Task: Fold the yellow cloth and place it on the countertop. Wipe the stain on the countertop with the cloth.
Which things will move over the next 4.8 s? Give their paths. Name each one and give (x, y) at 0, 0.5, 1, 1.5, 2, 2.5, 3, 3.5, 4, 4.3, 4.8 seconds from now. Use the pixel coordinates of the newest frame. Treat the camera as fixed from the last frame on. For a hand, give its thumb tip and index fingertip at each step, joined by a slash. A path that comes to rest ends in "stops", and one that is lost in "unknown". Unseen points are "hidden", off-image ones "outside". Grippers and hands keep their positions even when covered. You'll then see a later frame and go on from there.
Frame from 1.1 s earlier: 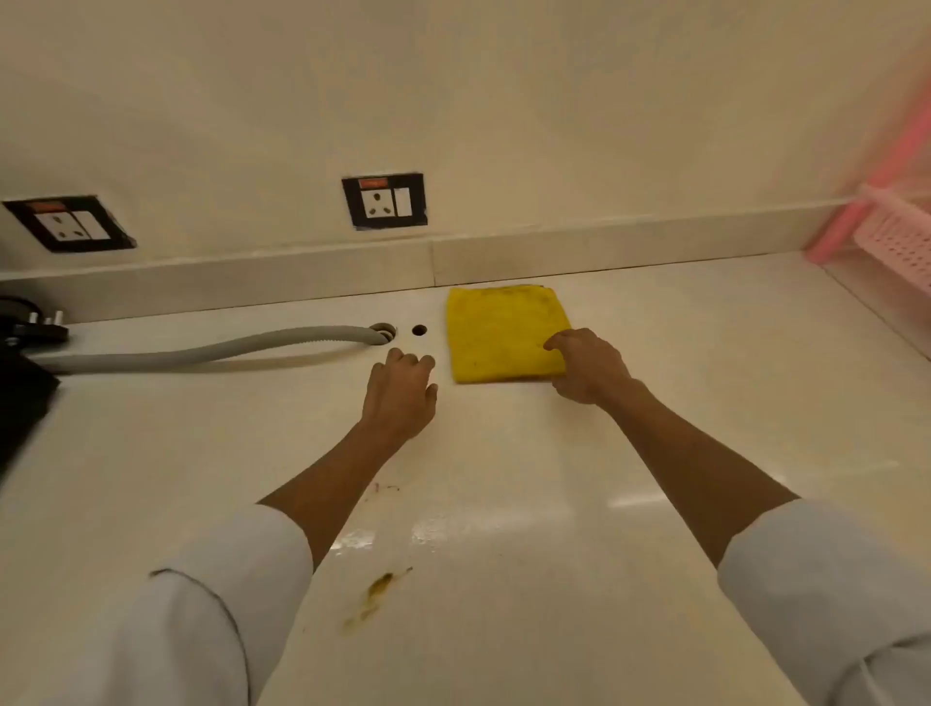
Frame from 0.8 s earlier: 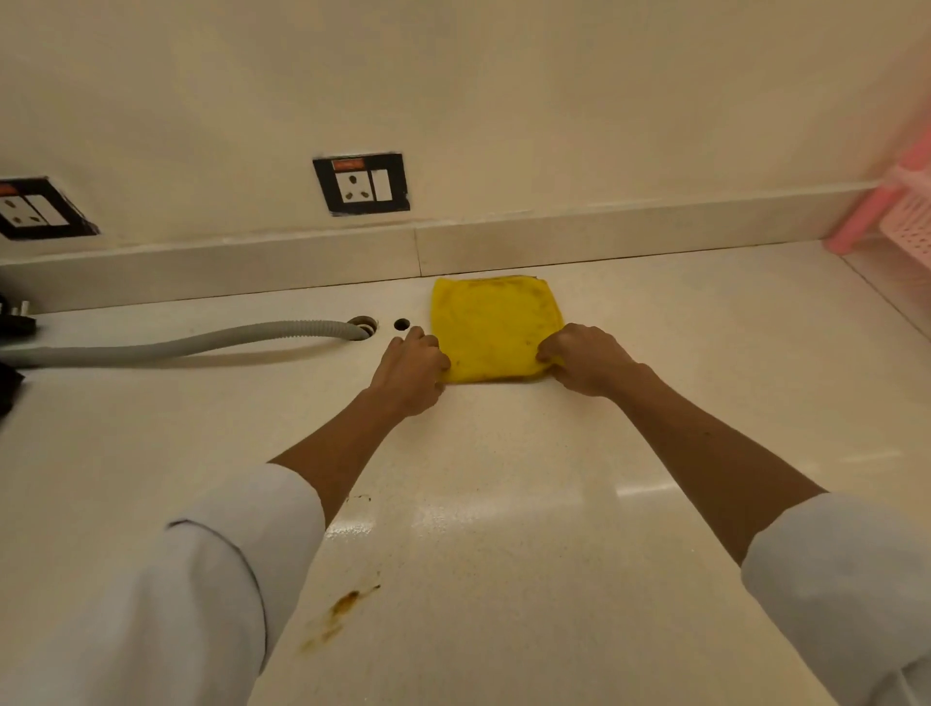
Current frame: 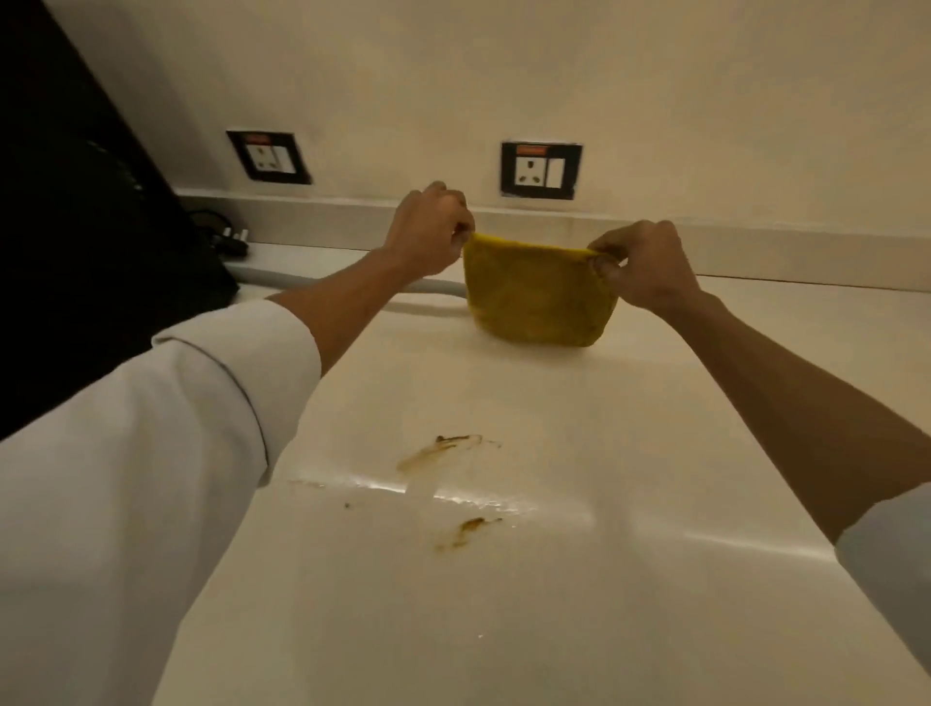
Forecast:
yellow cloth: (538, 291) (302, 277) (262, 435) (300, 426) (248, 429) (250, 527) (395, 416) (220, 490) (362, 593) (500, 531) (427, 433)
left hand: (463, 229)/(469, 230) (201, 242)/(207, 235) (184, 481)/(195, 458) (162, 448)/(159, 420) (166, 411)/(172, 378) (177, 422)/(190, 399) (212, 434)/(223, 402) (166, 401)/(187, 385) (298, 437)/(305, 404) (338, 415)/(337, 379) (339, 386)/(335, 360)
right hand: (602, 261)/(590, 254) (355, 261)/(345, 252) (306, 479)/(312, 449) (234, 419)/(284, 370) (172, 438)/(214, 378) (197, 510)/(229, 459) (345, 390)/(375, 361) (156, 480)/(201, 431) (325, 545)/(363, 498) (462, 483)/(492, 447) (383, 406)/(408, 375)

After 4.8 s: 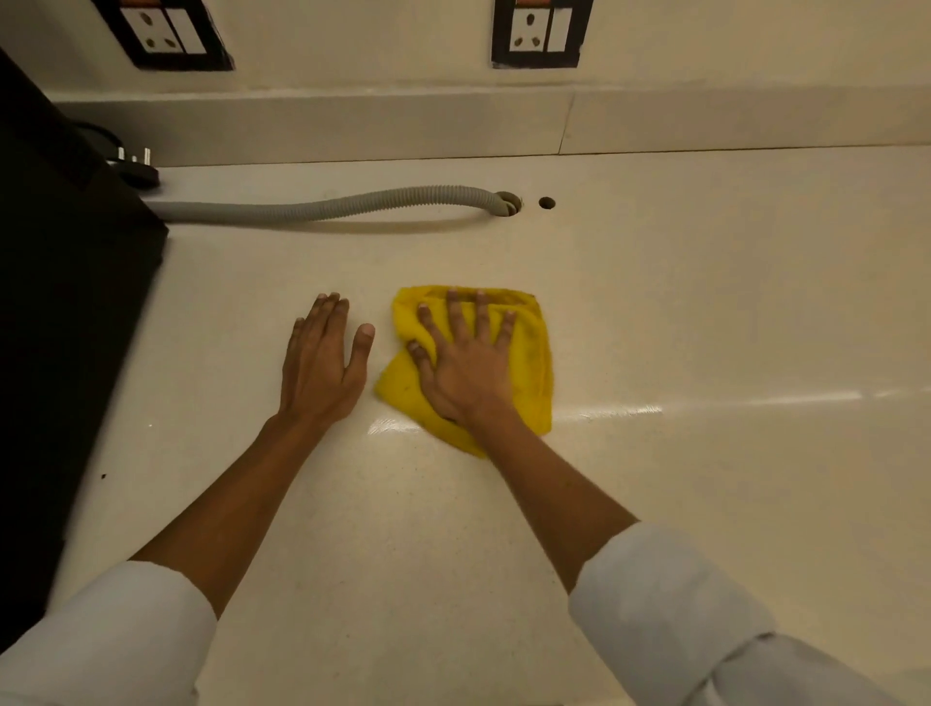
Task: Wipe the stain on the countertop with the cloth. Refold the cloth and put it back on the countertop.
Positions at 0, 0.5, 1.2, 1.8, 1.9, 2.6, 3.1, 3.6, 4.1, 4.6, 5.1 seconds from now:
yellow cloth: (468, 365) (517, 529) (631, 302) (468, 413) (478, 451) (711, 482) (655, 399) (647, 398) (675, 241) (650, 201) (651, 198)
left hand: (362, 331)/(340, 301) (405, 349)/(387, 325) (433, 288)/(404, 265) (390, 296)/(384, 294) (407, 307)/(404, 307) (547, 354)/(536, 350) (597, 347)/(567, 334) (602, 352)/(591, 345) (634, 199)/(610, 185) (619, 209)/(598, 191) (642, 245)/(609, 223)
right hand: (415, 345)/(430, 305) (456, 497)/(470, 440) (586, 275)/(602, 244) (405, 411)/(422, 353) (411, 453)/(430, 387) (647, 452)/(660, 398) (699, 358)/(713, 313) (701, 354)/(696, 333) (742, 199)/(741, 186) (685, 223)/(689, 220) (673, 227)/(679, 235)

